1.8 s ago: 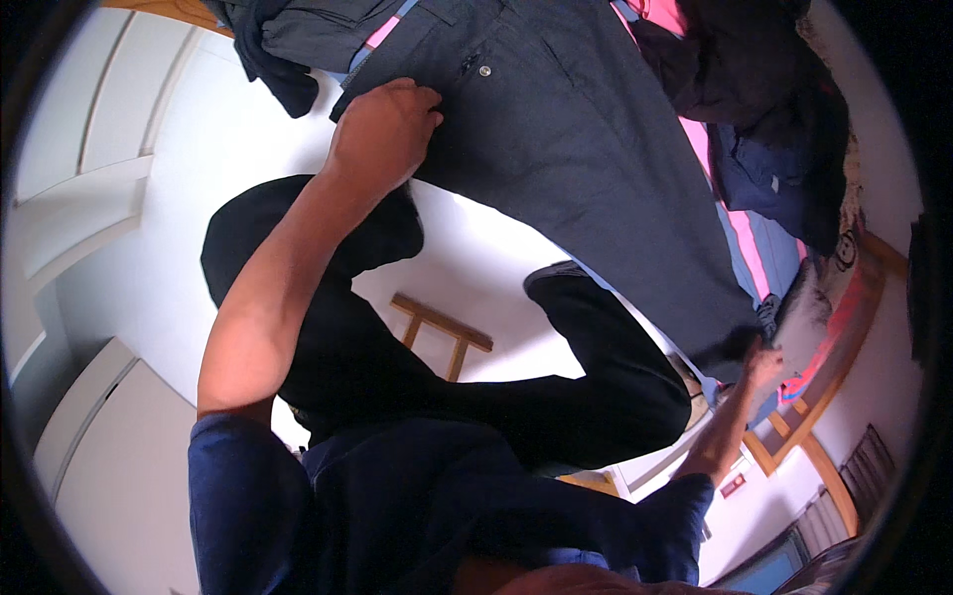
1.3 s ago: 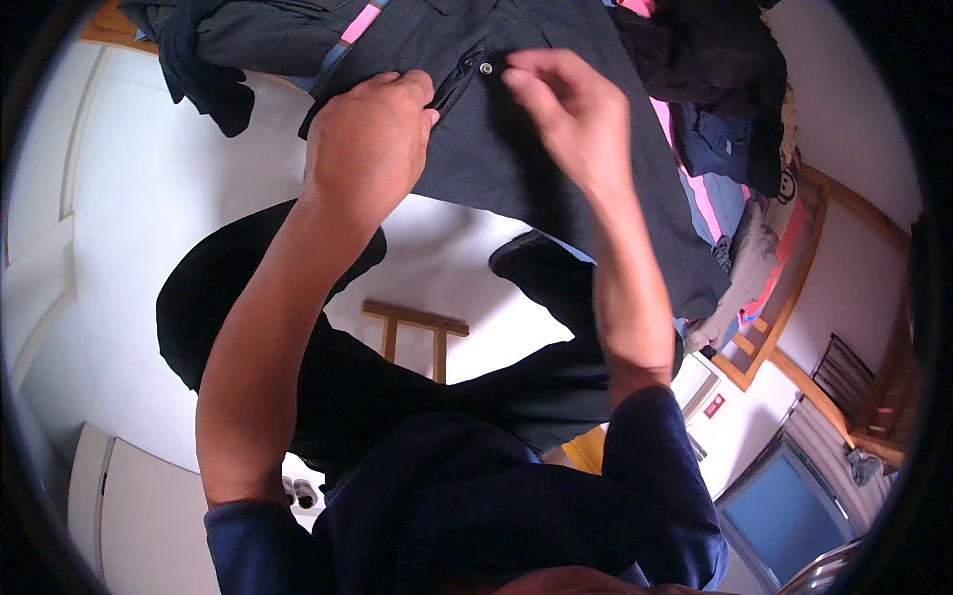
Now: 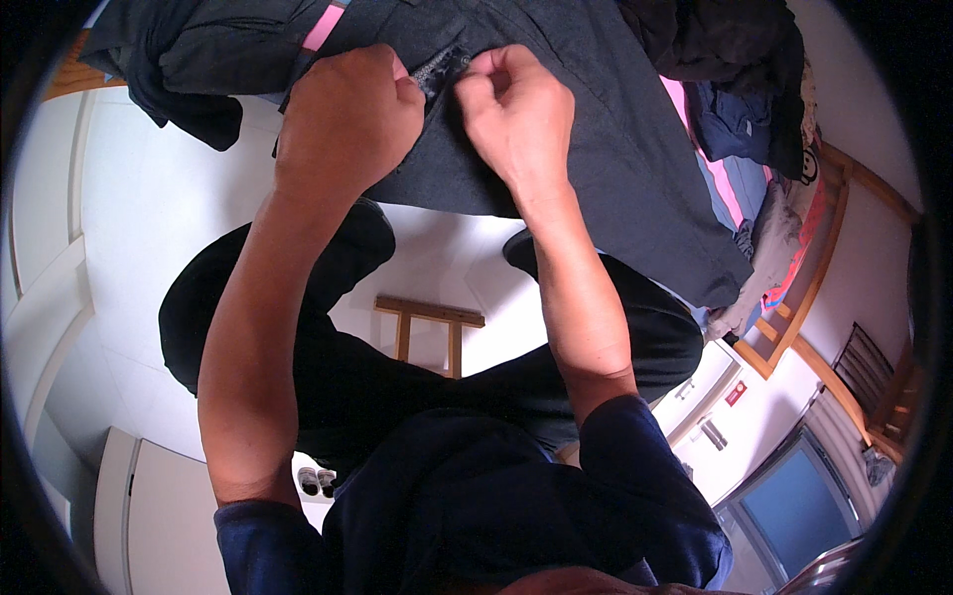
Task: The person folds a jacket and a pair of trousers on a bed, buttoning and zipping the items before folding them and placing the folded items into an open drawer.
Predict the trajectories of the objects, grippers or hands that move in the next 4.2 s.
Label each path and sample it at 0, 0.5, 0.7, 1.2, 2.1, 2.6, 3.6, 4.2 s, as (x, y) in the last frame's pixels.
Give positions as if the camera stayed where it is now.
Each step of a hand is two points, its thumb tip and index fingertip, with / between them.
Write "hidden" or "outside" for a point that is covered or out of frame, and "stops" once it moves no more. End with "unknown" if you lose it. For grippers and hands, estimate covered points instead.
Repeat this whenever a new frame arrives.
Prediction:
dark gray trousers: (584, 141) (584, 142) (594, 141) (604, 143) (588, 155) (589, 151) (598, 150) (603, 142)
left hand: (398, 81)/(384, 82) (405, 83)/(394, 83) (407, 79)/(398, 82) (411, 78)/(401, 86) (406, 83)/(397, 84) (407, 87)/(399, 83) (453, 51)/(444, 43) (439, 40)/(430, 35)
right hand: (472, 76)/(486, 74) (454, 64)/(483, 56) (480, 57)/(472, 54) (488, 55)/(475, 56) (433, 96)/(464, 101) (449, 90)/(462, 102) (471, 84)/(478, 88) (474, 84)/(478, 90)

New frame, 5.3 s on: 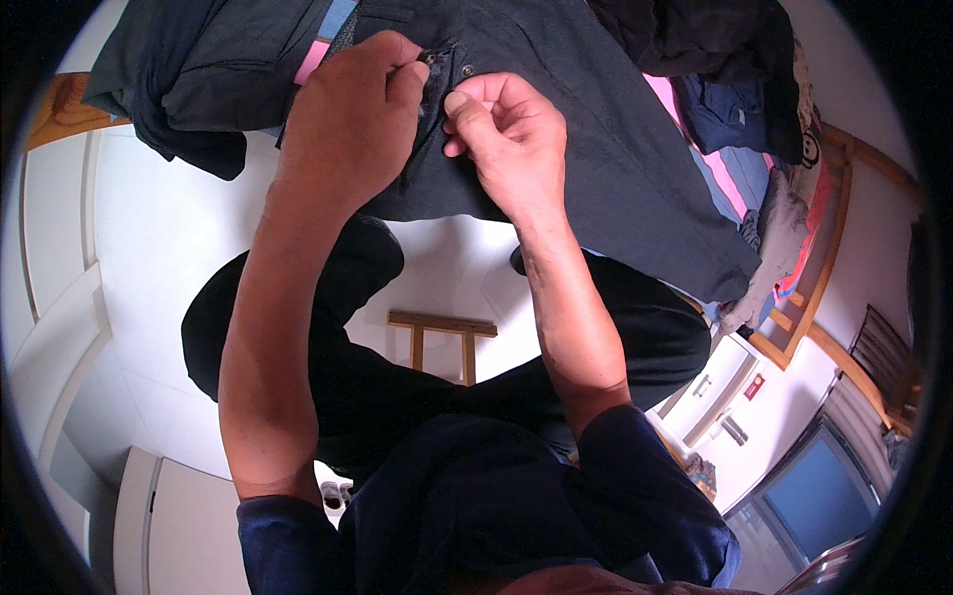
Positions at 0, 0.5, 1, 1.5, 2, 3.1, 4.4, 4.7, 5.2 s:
dark gray trousers: (581, 149) (578, 149) (574, 151) (573, 152) (568, 143) (582, 155) (540, 104) (618, 165) (618, 161)
left hand: (413, 67)/(406, 64) (419, 88)/(426, 73) (415, 74)/(408, 33) (377, 27)/outside (399, 39)/(352, 25) (368, 22)/outside (275, 81)/(244, 81) (264, 77)/(246, 77) (234, 91)/(229, 87)
right hand: (452, 98)/(454, 105) (464, 77)/(452, 82) (461, 76)/(455, 80) (450, 76)/(452, 78) (443, 65)/(455, 76) (455, 126)/(449, 98) (708, 297)/(706, 296) (709, 287)/(701, 286) (716, 263)/(710, 264)

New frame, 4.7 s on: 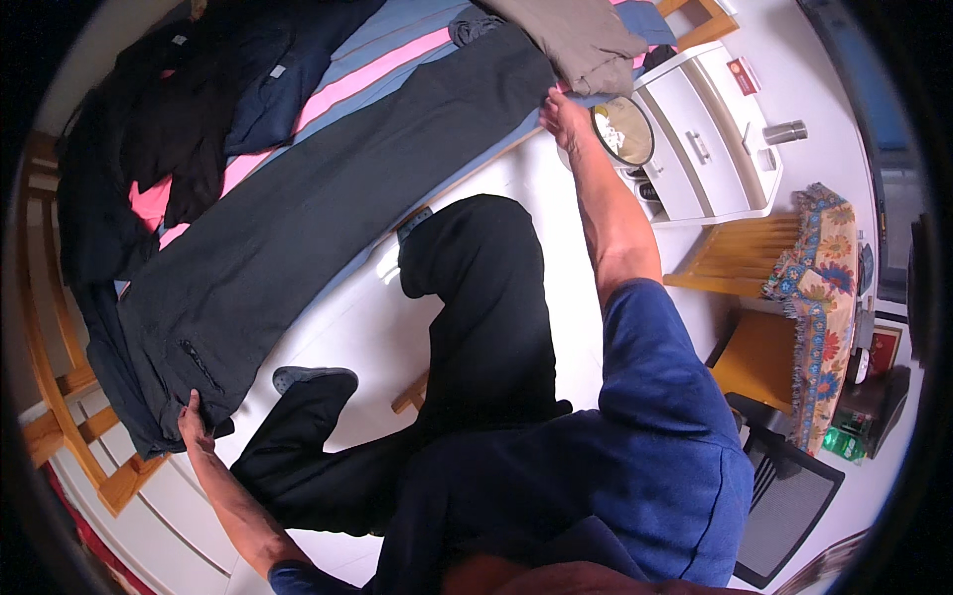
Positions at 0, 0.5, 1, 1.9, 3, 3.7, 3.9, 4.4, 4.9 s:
dark gray trousers: (305, 205) (299, 207) (293, 220) (260, 271) (231, 293) (283, 242) (277, 245) (295, 222) (282, 239)
left hand: (191, 389)/(193, 391) (188, 407)/(192, 403) (186, 394)/(192, 391) (190, 388)/(195, 388) (198, 378)/(191, 377) (238, 336)/(234, 334) (237, 337)/(234, 332) (226, 306)/(209, 304) unknown
right hand: (546, 91)/(544, 99) (518, 72)/(521, 79) (562, 67)/(558, 68) outside (307, 183)/(333, 178) (377, 142)/(395, 139) (382, 139)/(395, 142) (388, 128)/(400, 131) (388, 140)/(389, 141)

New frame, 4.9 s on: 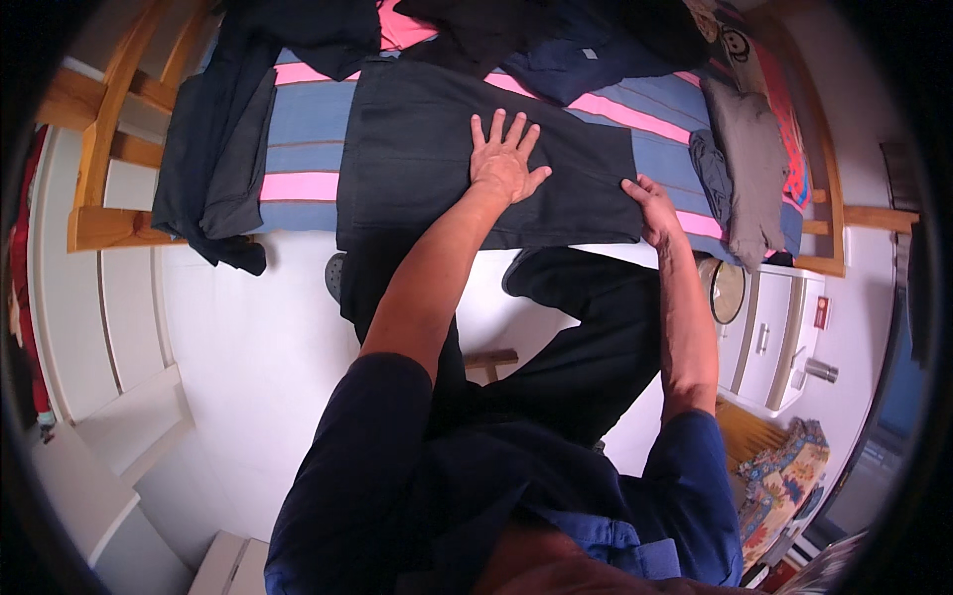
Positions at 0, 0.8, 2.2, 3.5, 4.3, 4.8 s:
dark gray trousers: (476, 164) (409, 144) (431, 146) (113, 280) hidden hidden
right hand: (624, 179)/(620, 179) (379, 176)/(387, 148) (447, 148)/(444, 117) (38, 355)/(39, 309) unknown

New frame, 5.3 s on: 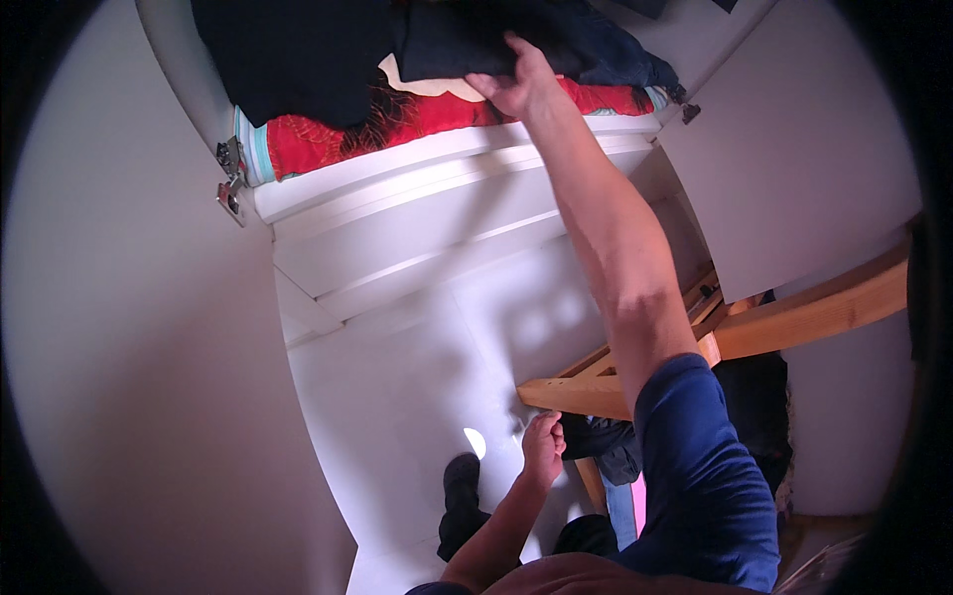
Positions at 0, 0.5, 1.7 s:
left hand: (557, 414)/(554, 418) (552, 409)/(549, 413) (599, 439)/(599, 442)
right hand: (508, 32)/(491, 47) (439, 37)/(442, 31) (543, 144)/(555, 110)

